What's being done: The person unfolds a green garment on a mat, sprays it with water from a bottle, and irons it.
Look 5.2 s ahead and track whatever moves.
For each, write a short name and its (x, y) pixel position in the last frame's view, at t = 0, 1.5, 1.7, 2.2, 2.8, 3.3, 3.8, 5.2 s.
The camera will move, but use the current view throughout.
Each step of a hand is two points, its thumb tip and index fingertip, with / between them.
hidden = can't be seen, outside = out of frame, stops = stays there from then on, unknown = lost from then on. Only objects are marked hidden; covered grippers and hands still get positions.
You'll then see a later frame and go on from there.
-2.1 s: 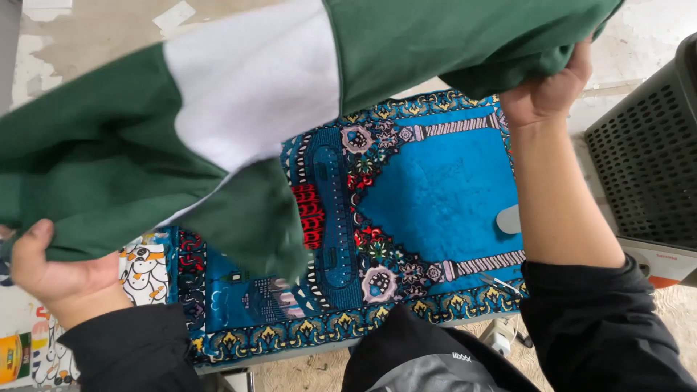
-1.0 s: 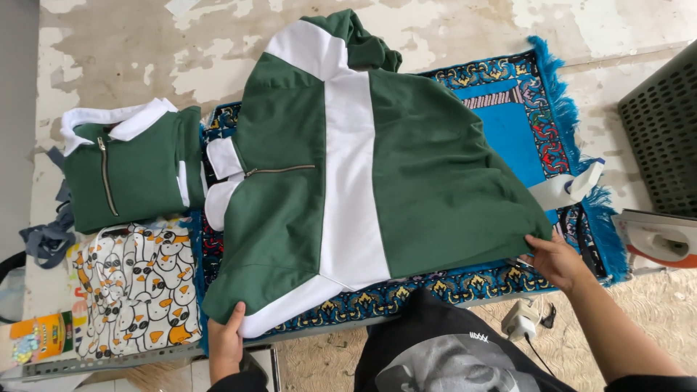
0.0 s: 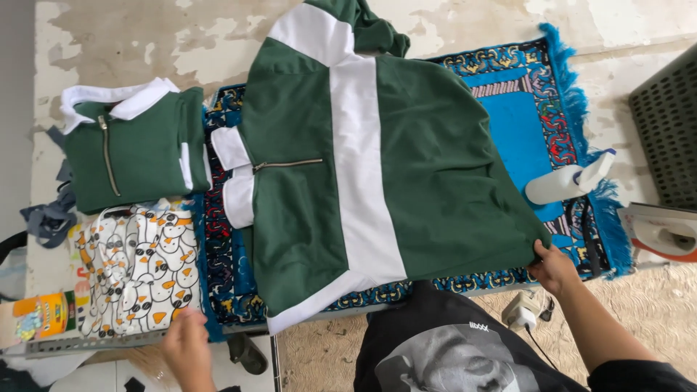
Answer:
right hand: (538, 240)/(534, 238) (520, 253)/(518, 253) (521, 250)/(520, 249) (521, 249)/(520, 248) (528, 250)/(527, 253) (510, 288)/(507, 298) (532, 277)/(532, 286) (501, 272)/(501, 252)

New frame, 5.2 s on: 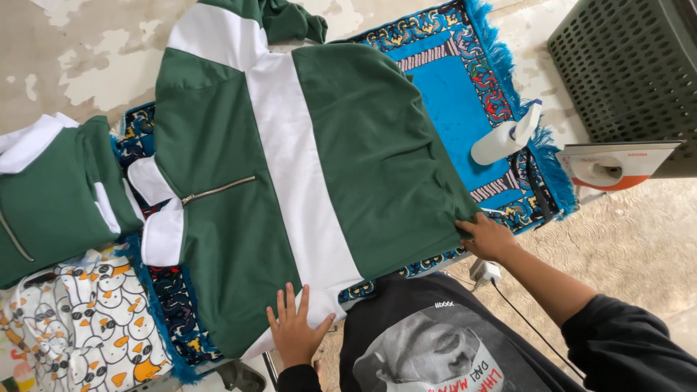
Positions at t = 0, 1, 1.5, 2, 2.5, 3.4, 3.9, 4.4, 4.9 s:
white spray bottle: (504, 138) (491, 140) (455, 206) (406, 265) (391, 276) (402, 277) (489, 221) (512, 176) (465, 250)
left hand: (333, 313)/(306, 284) (328, 308)/(315, 292) (349, 293)/(329, 284) (350, 289)/(342, 269) (326, 285)/(287, 272) (327, 285)/(284, 274) (325, 287)/(284, 275) (391, 283)/(380, 256) (385, 283)/(390, 257)
right hand: (460, 241)/(457, 222) (479, 134)/(499, 120) (447, 210)/(441, 186) (402, 275)/(396, 269) (384, 283)/(378, 279) (393, 282)/(387, 277) (473, 220)/(471, 210) (498, 177)/(495, 161) (453, 258)/(449, 255)

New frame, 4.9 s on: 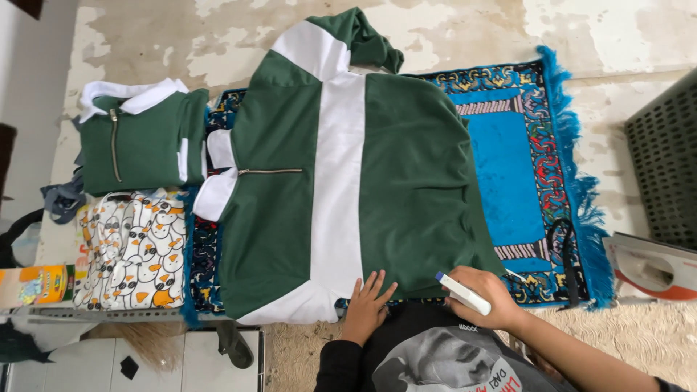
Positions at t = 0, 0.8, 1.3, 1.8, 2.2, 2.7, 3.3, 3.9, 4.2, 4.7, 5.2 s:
white spray bottle: (465, 296) (428, 296) (509, 293) (488, 299) (468, 301) (463, 303) (450, 314) (421, 306) (424, 305) (422, 304) (413, 309)
left hand: (385, 306)/(397, 283) (390, 307)/(401, 286) (388, 311)/(399, 290) (388, 316)/(400, 303) (387, 317)/(399, 306) (387, 316)/(399, 306) (387, 315)/(396, 309) (399, 312)/(405, 293) (393, 314)/(401, 307) stops
right hand: (450, 299)/(447, 294) (417, 300)/(420, 297) (492, 284)/(493, 278) (471, 295)/(473, 294) (454, 302)/(453, 298) (451, 303)/(449, 298) (430, 312)/(431, 308) (401, 311)/(400, 304) (405, 306)/(406, 305) (399, 310)/(399, 298) (399, 307)/(401, 303)

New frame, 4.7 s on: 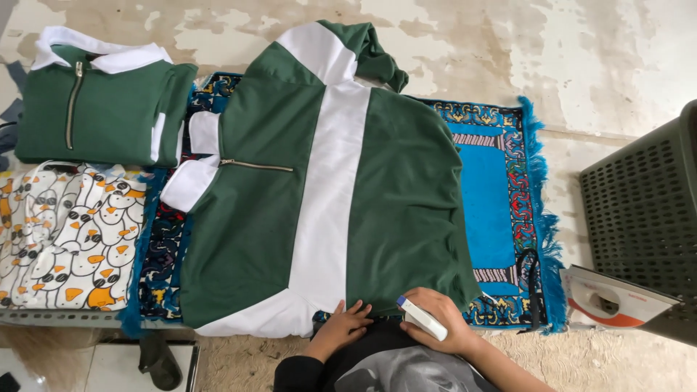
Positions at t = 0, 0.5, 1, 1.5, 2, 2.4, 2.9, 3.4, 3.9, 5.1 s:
white spray bottle: (424, 319) (418, 322) (461, 313) (461, 308) (464, 314) (464, 327) (473, 338) (442, 328) (426, 338) (425, 332)
left hand: (365, 330)/(373, 325) (365, 329)/(374, 324) (366, 326)/(375, 323) (366, 327)/(374, 318) (365, 326)/(374, 321) (367, 329)/(376, 322) (369, 331)/(378, 323) (370, 331)/(378, 324) (373, 333)/(380, 327) (317, 335)/(317, 339)
right hand: (400, 324)/(400, 312) (404, 321)/(404, 317) (444, 310)/(445, 307) (446, 311)/(446, 307) (445, 314)/(445, 311) (449, 326)/(451, 324) (458, 344)/(456, 343) (430, 334)/(429, 326) (420, 344)/(422, 341) (421, 330)/(419, 327)

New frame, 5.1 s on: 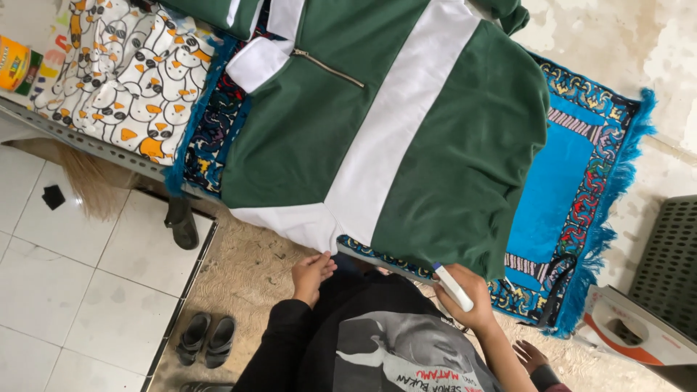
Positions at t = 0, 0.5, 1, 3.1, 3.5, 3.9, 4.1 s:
green and white zip-collar shirt: (390, 128) (394, 123) (394, 123) (346, 221) (344, 238) (377, 91) (366, 79)
white spray bottle: (452, 291) (593, 287) (585, 265) stops
left hand: (330, 253)/(328, 256) (300, 313)/(284, 320) (308, 297)/(314, 300) unknown
right hand: (437, 285)/(435, 283) (583, 271)/(610, 268) (564, 269)/(610, 292) (658, 332)/(681, 333) unknown

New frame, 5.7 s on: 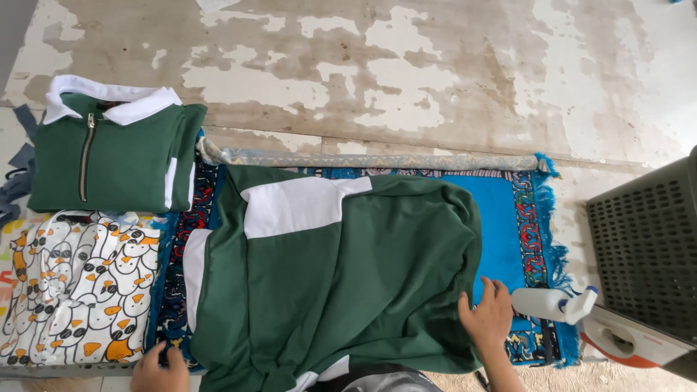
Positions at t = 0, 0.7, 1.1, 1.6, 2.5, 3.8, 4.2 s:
green and white zip-collar shirt: (332, 278) (332, 278) (332, 278) (333, 261) (336, 258) (336, 250) (336, 245)
blue patterned prayer mat: (492, 250) (386, 167) (494, 240) stops
left hand: (176, 326)/(173, 325) (227, 143)/(230, 140) (261, 177)/(227, 162) (229, 190)/(225, 193) (255, 349)/(230, 354) (238, 190)/(219, 158) (231, 380)/(198, 380)
right hand: (464, 293)/(483, 276) (433, 136)/(446, 110) (432, 200)/(438, 182) (458, 161)/(457, 150) (469, 320)/(478, 301) (478, 332)/(475, 328) (482, 335)/(481, 330)

